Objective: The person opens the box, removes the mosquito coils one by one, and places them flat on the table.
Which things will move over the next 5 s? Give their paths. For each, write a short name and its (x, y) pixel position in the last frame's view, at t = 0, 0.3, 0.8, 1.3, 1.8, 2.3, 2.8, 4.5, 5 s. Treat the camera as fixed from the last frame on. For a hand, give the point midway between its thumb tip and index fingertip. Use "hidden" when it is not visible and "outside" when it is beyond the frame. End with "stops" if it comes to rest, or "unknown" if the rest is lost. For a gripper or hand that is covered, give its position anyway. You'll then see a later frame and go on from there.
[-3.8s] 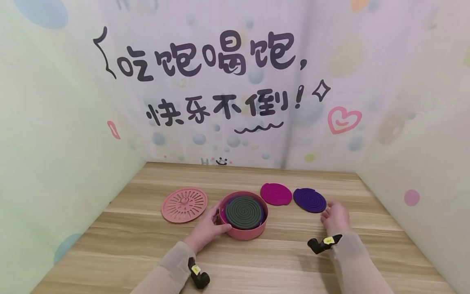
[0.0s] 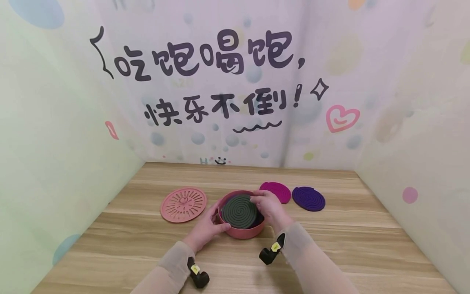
dark green mosquito coil: (240, 211) (240, 211) (240, 211) (239, 211) (241, 210) (248, 202) (268, 195) (337, 199) (341, 201)
right hand: (250, 196) (250, 196) (248, 199) (248, 199) (251, 198) (259, 192) (280, 188) (348, 199) unknown

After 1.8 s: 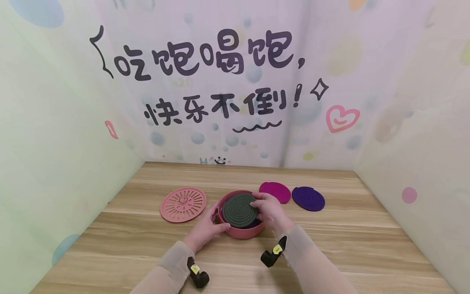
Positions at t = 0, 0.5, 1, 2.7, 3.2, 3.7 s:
dark green mosquito coil: (241, 210) (248, 202) (268, 195) (337, 198) (341, 201) (344, 204)
right hand: (250, 198) (259, 192) (279, 187) (348, 199) unknown

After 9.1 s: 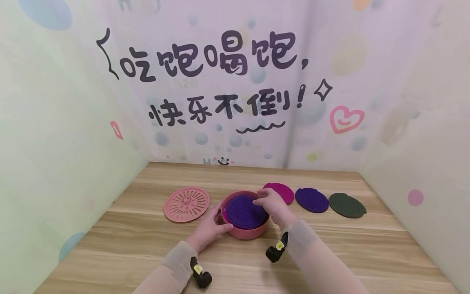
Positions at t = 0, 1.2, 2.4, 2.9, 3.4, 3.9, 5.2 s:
purple mosquito coil: (245, 212) (244, 210) (242, 210) (244, 208) (245, 205) (246, 204) (274, 200)
right hand: (255, 197) (255, 196) (252, 198) (254, 197) (256, 196) (258, 195) (287, 195)

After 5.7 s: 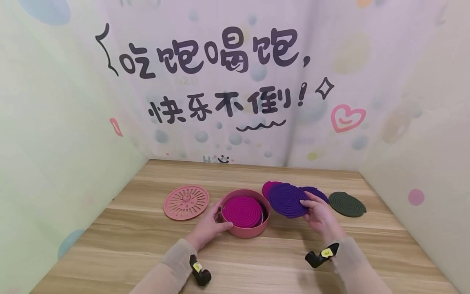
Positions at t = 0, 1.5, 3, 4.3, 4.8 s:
purple mosquito coil: (289, 200) (288, 221) stops
right hand: (300, 195) (299, 215) (307, 211) (297, 201) (272, 191)

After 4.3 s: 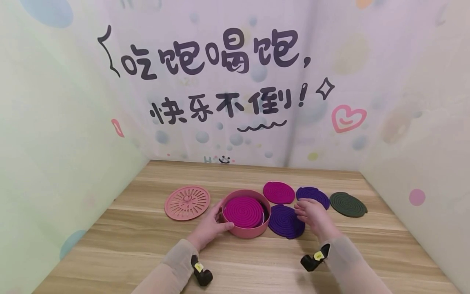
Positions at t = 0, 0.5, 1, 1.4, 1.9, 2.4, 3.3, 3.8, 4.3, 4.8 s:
right hand: (298, 201) (273, 191) (258, 190) (254, 191) (253, 194) (253, 194) (254, 193) (250, 196) (250, 197) (255, 195)

